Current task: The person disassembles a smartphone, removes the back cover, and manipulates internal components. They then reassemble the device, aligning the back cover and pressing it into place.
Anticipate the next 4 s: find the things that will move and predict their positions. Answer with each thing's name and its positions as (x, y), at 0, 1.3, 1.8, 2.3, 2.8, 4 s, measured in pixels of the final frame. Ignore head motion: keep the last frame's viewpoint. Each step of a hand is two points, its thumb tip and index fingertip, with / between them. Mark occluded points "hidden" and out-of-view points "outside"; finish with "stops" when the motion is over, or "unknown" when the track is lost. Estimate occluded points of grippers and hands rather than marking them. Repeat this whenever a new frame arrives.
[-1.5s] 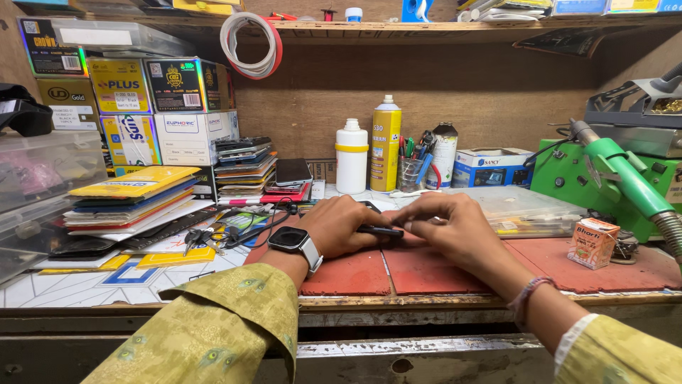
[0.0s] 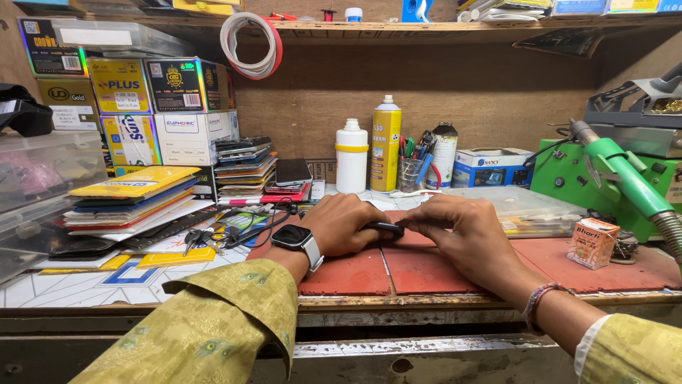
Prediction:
flat metal pry tool: hidden (426, 219) (448, 220) (440, 221) hidden hidden
right hand: (412, 225)/(408, 217) (430, 207)/(422, 199) (423, 218)/(421, 213) (420, 227)/(416, 221) (417, 229)/(411, 222) (414, 230)/(411, 227)

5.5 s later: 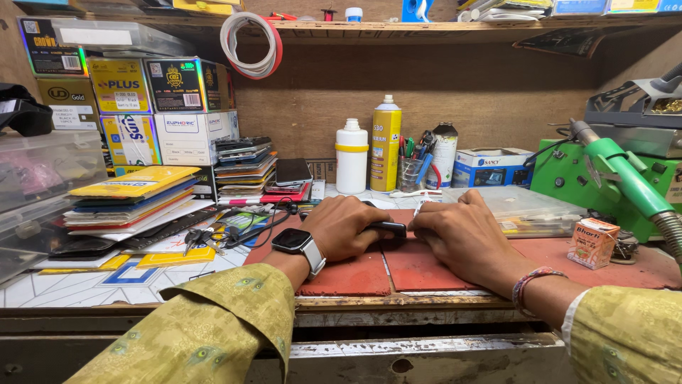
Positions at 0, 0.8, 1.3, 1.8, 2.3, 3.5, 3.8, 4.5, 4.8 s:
black smartphone: (383, 225) (368, 180) (337, 196) (326, 198) (340, 211) (364, 200) (360, 207) (352, 210) (352, 210)
flat metal pry tool: (420, 207) (424, 203) (410, 213) (395, 223) (395, 214) (421, 201) (418, 196) (424, 219) (417, 204)
left hand: (379, 236)/(389, 228) (381, 186)/(375, 180) (322, 158)/(331, 167) (326, 148)/(346, 165) (316, 164)/(359, 186) (350, 192)/(359, 198) (350, 195)/(365, 199) (364, 195)/(364, 202) (359, 197)/(362, 205)
right hand: (421, 234)/(415, 235) (423, 224)/(422, 219) (387, 203)/(376, 194) (378, 220)/(373, 201) (391, 201)/(377, 201) (377, 212)/(382, 192) (384, 192)/(386, 180) (410, 181)/(411, 205) (415, 186)/(421, 199)

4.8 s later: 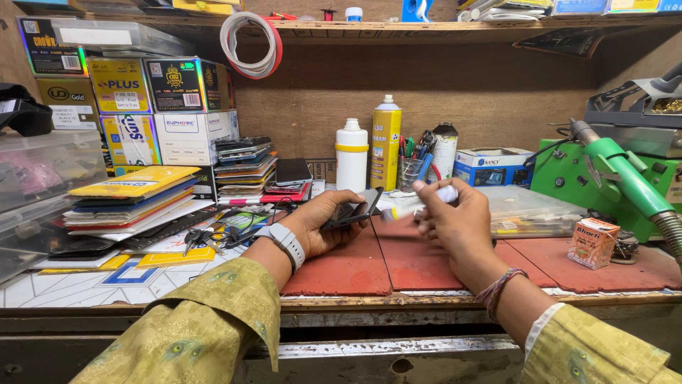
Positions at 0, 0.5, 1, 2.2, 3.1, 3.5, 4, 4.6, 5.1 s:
flat metal pry tool: (420, 204) (418, 196) (402, 184) (395, 213) (407, 217) (400, 216) hidden hidden hidden
left hand: (361, 197)/(364, 205) (354, 193)/(359, 204) (353, 194)/(358, 203) (356, 194)/(354, 196) (360, 200)/(357, 199) (360, 201)/(356, 199) (362, 201)/(358, 201) (364, 206)/(350, 203) (366, 207)/(358, 199)
right hand: (418, 186)/(424, 199) (409, 207)/(420, 203) (435, 190)/(411, 189) (382, 216)/(377, 205) (383, 219)/(381, 187) (386, 221)/(384, 212) (383, 228)/(380, 221) (385, 235)/(386, 230) (387, 243)/(391, 241)

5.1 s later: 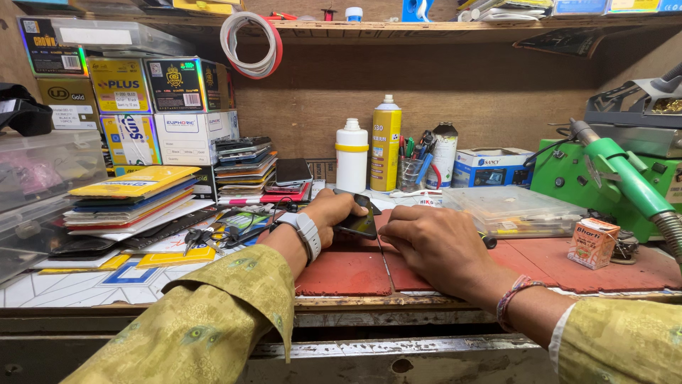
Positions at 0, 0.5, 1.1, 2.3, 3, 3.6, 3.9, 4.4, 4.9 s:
black smartphone: (356, 217) (355, 215) (358, 215) (359, 220) (359, 220) (360, 222) (361, 213) (368, 219) (376, 209)
left hand: (365, 206)/(357, 198) (365, 204)/(359, 196) (362, 204)/(365, 208) (365, 210)/(367, 210) (365, 211)/(365, 209) (368, 213)/(368, 218) (365, 205)/(372, 205) (365, 214)/(383, 202) (366, 200)/(370, 188)
right hand: (385, 241)/(390, 240) (386, 239)/(393, 239) (385, 235)/(387, 232) (393, 237)/(383, 233) (389, 238)/(382, 234) (389, 243)/(383, 237) (390, 192)/(400, 181) (396, 196)/(399, 201) (402, 182)/(401, 187)

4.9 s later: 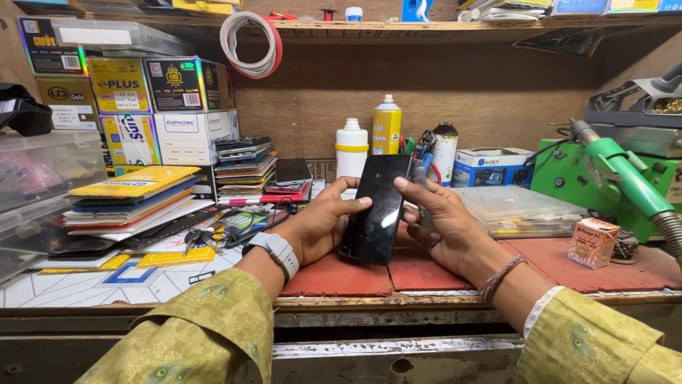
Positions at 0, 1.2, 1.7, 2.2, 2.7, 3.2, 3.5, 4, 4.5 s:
black smartphone: (376, 209) (353, 218) (356, 230) (359, 231) (373, 213) (370, 195) (367, 210) (373, 222) (383, 208)
flat metal pry tool: (422, 195) (426, 192) (417, 191) (418, 206) (418, 219) (430, 212) (427, 188) (430, 192) (441, 204)
left hand: (366, 200)/(370, 188) (342, 188)/(350, 190) (348, 205)/(355, 206) (355, 206)/(360, 208) (392, 240)/(372, 201) (382, 197)/(384, 206) (379, 182)/(390, 183) (410, 223)/(409, 205) (401, 225)/(405, 210)
right hand: (402, 182)/(401, 187) (397, 203)/(402, 200) (386, 206)/(392, 205) (386, 193)/(391, 209) (395, 197)/(401, 205) (412, 179)/(402, 192) (411, 186)/(410, 195) (416, 187)/(415, 202) (440, 174)/(431, 213)

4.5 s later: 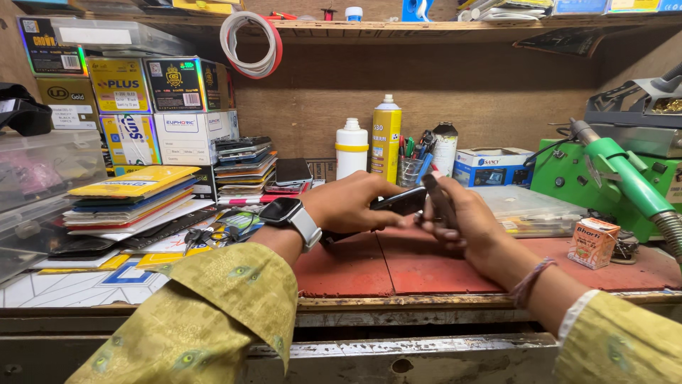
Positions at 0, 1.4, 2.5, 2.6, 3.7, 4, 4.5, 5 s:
black smartphone: (384, 207) (368, 244) (343, 221) (343, 221) (337, 227) stops
flat metal pry tool: (441, 203) (440, 218) (433, 199) (433, 199) (423, 195) stops
left hand: (401, 224)/(405, 209) (381, 275)/(391, 244) (402, 258)/(381, 216) (402, 258)/(381, 215) (382, 238)/(379, 209) stops
right hand: (441, 173)/(432, 211) (426, 217)/(430, 231) (414, 204)/(412, 210) (414, 204)/(410, 210) (398, 205)/(405, 218) stops

